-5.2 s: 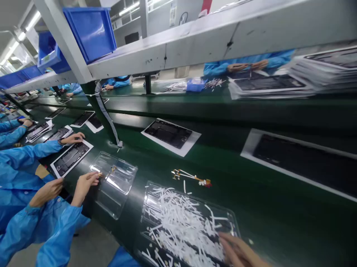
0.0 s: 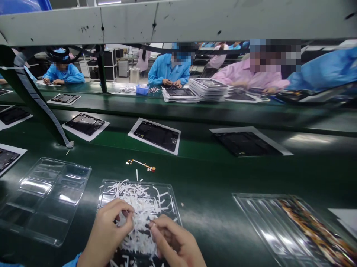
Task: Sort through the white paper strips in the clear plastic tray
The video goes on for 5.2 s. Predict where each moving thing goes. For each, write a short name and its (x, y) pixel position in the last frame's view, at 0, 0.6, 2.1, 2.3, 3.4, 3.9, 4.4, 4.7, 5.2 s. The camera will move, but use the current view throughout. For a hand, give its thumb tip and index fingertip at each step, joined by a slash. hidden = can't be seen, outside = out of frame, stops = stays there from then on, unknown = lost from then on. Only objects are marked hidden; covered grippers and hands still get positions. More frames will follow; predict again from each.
orange flex cable with white backing: (152, 222) (150, 224) (147, 230) (147, 230) (145, 232) (147, 234) (203, 246) (160, 251) (149, 236)
left hand: (127, 216)/(135, 218) (141, 232)/(148, 227) (139, 229)/(148, 219) (138, 230)/(148, 222) (127, 217)/(132, 216) (140, 231)/(146, 228) (124, 214)/(133, 205) (155, 250)/(159, 254) (142, 235)/(147, 241)
right hand: (148, 225)/(146, 235) (148, 221)/(142, 228) (146, 225)/(140, 234) (145, 225)/(140, 234) (148, 235)/(143, 241) (147, 236)/(141, 242) (190, 248)/(177, 226) (157, 250)/(144, 220) (160, 234)/(152, 241)

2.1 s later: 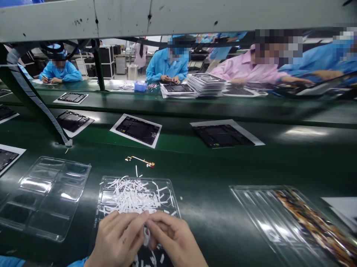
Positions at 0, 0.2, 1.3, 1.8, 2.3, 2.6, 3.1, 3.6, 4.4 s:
orange flex cable with white backing: (147, 222) (147, 223) (139, 223) (143, 225) (193, 235) (151, 263) (142, 246) (141, 221) (144, 210)
left hand: (139, 222)/(148, 212) (139, 223)/(148, 215) (127, 211)/(132, 210) (140, 224)/(146, 221) (125, 208)/(133, 200) (155, 242)/(159, 245) (142, 228)/(147, 233) (143, 214)/(141, 220) (141, 205)/(141, 210)
right hand: (145, 218)/(141, 227) (144, 218)/(140, 227) (148, 228)/(144, 233) (147, 228)/(141, 235) (189, 238)/(176, 218) (156, 241)/(144, 213) (160, 226)/(152, 233) (153, 222)/(147, 227) (148, 221)/(144, 224)

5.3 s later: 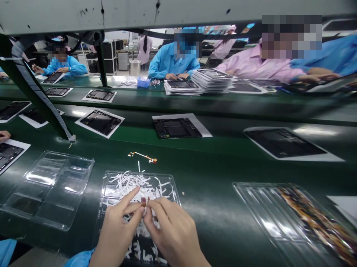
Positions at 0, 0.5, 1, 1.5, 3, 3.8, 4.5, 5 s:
orange flex cable with white backing: (145, 203) (145, 200) (59, 176) (42, 188) outside outside hidden hidden
orange flex cable with white backing: (143, 156) (143, 156) (143, 156) (135, 154) (137, 209) (128, 231) (138, 232) (143, 231)
left hand: (141, 208)/(140, 187) (134, 200)/(133, 188) (44, 174)/(45, 171) (35, 187)/(36, 182) (133, 208)/(136, 202) (126, 226)/(128, 220) (130, 223)/(137, 212) (119, 220)/(127, 208)
right hand: (151, 205)/(146, 205) (161, 209)/(165, 224) (165, 199)/(161, 196) (138, 153)/(137, 151) (140, 211)/(137, 217) (131, 232)/(130, 234) (139, 230)/(136, 237) (143, 226)/(144, 233)

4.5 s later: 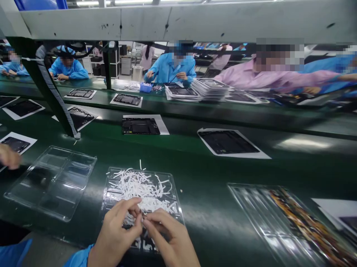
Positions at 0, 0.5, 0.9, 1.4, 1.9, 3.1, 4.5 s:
orange flex cable with white backing: (143, 217) (148, 216) (151, 226) (147, 236) (149, 225) (157, 213) (170, 223)
left hand: (135, 213)/(141, 202) (123, 211)/(131, 200) (132, 207)/(137, 208) (139, 226)/(148, 220) (140, 218)/(147, 210) (126, 193)/(128, 191) (163, 223)/(168, 222)
right hand: (143, 218)/(140, 224) (147, 213)/(147, 221) (147, 219)/(146, 223) (145, 224)/(140, 230) (147, 220)/(141, 227) (155, 215)/(153, 219) (163, 227)/(157, 185)

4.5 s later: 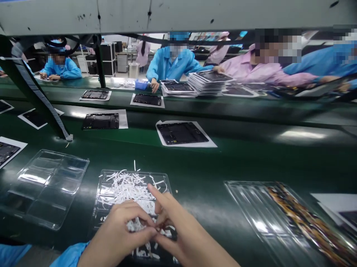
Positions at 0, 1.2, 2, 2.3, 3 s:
orange flex cable with white backing: (157, 231) (141, 209) (139, 200) (139, 200) (139, 193)
left hand: (153, 229)/(158, 227) (136, 211)/(139, 209) (135, 199)/(134, 198) (141, 201)/(136, 196) (136, 195)/(131, 180)
right hand: (154, 232)/(146, 188) (150, 211)/(145, 217) (145, 209)/(139, 210) (148, 207)/(140, 203) (144, 207)/(138, 195)

